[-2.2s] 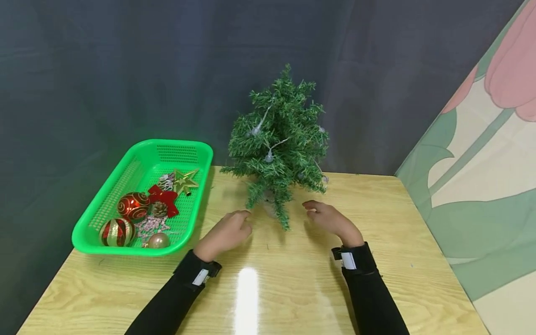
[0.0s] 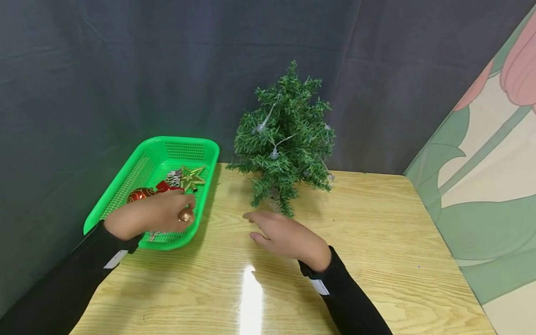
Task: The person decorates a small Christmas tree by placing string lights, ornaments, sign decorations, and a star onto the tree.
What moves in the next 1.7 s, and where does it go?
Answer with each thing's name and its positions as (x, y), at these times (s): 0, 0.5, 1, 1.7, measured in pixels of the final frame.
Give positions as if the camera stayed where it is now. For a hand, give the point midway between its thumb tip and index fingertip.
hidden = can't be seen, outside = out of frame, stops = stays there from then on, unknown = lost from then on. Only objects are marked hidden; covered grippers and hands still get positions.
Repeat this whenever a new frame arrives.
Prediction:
rose-gold teardrop ornament: (185, 216) (225, 216) (239, 216) (244, 230)
left hand: (194, 218) (234, 217) (253, 213) (261, 223)
right hand: (252, 226) (235, 226) (257, 215) (266, 206)

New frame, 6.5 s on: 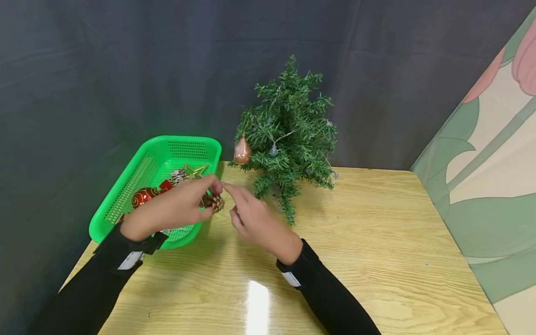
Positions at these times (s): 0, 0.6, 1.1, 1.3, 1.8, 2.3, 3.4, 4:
gold pinecone ornament: (214, 202) (246, 208) (258, 203) (263, 201) (267, 187) (275, 181) stops
left hand: (221, 202) (258, 206) (276, 196) (275, 189) (271, 174) (276, 167) stops
right hand: (232, 199) (266, 198) (273, 189) (275, 187) (283, 176) (289, 167) stops

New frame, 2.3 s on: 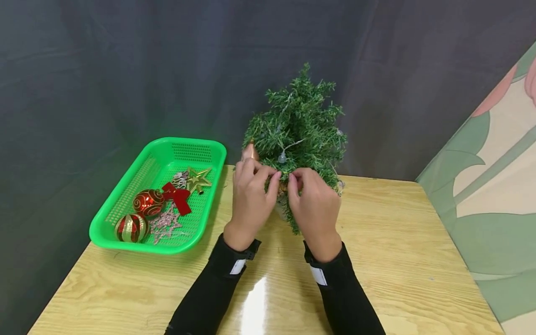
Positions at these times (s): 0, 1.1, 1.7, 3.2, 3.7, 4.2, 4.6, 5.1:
red and gold striped ball ornament: (132, 229) (132, 229) (132, 229) (137, 235) (153, 225) (169, 215) (233, 216) (255, 211)
left hand: (284, 174) (285, 174) (285, 178) (156, 225) (151, 214) (181, 213) (238, 210) (260, 206)
right hand: (298, 175) (298, 173) (297, 175) (254, 206) (244, 214) (242, 210) (246, 213) (272, 214)

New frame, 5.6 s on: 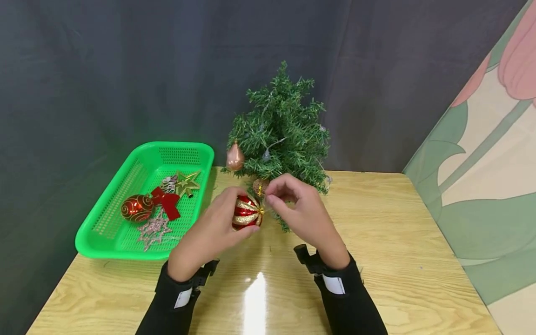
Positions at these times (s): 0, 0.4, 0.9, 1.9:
red and gold striped ball ornament: (245, 212) (291, 239) (305, 178) hidden
left hand: (261, 211) (298, 214) (308, 153) unknown
right hand: (273, 197) (288, 191) (322, 136) unknown

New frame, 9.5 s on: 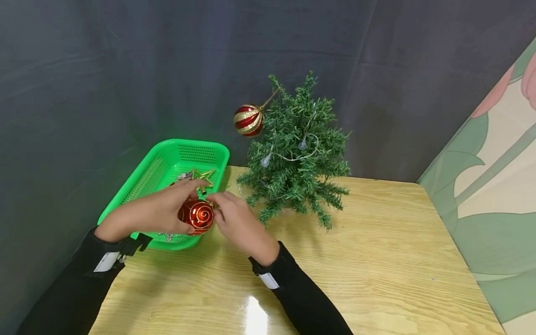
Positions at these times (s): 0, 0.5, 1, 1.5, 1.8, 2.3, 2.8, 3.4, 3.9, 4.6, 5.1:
red ball ornament with gold swirls: (198, 216) (235, 223) (257, 222) (260, 216) (261, 214) (251, 215) (254, 230) (277, 232) (245, 199) (249, 206) (260, 224)
left hand: (210, 208) (240, 214) (265, 215) (273, 194) (270, 191) (265, 188) (265, 197) (276, 206) (268, 173) (273, 175) (276, 192)
right hand: (216, 204) (258, 195) (273, 188) (275, 186) (275, 185) (262, 195) (271, 206) (285, 207) (275, 183) (278, 187) (287, 200)

